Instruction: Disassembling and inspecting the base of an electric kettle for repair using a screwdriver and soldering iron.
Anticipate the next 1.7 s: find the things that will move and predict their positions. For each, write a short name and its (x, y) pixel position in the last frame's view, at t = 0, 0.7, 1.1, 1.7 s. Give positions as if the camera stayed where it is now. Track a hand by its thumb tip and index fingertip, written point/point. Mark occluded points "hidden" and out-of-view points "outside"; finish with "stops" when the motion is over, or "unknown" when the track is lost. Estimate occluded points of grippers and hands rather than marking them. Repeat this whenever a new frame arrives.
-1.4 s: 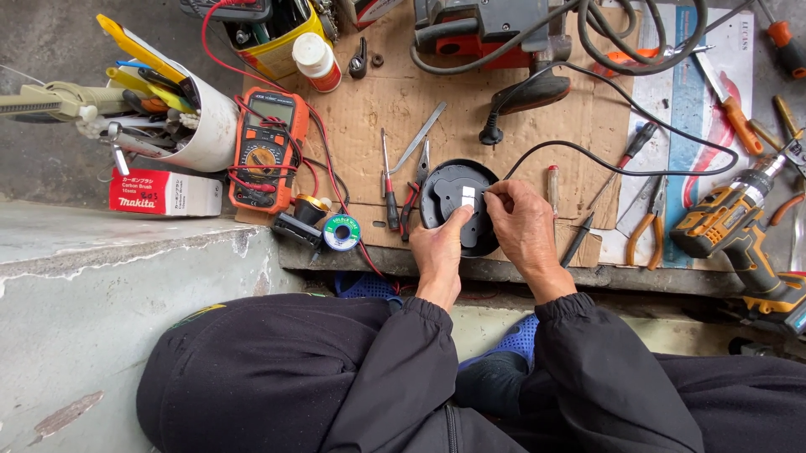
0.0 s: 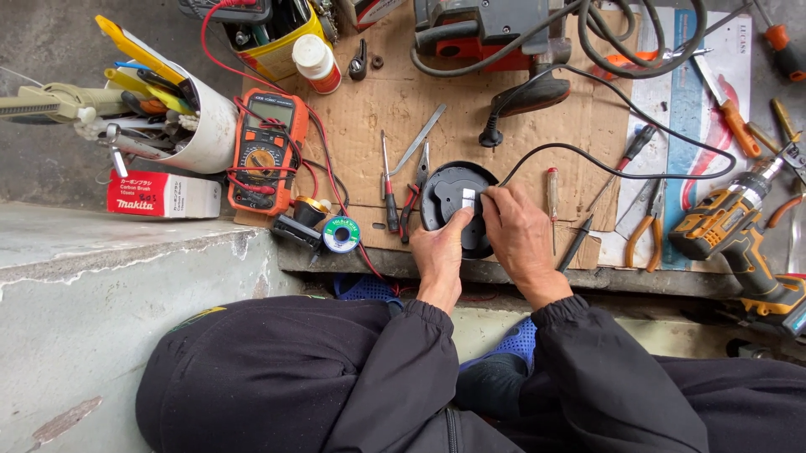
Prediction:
right hand: (485, 199)/(484, 196) (490, 216)/(480, 196) (608, 225)/(607, 227) (611, 155)/(643, 155)

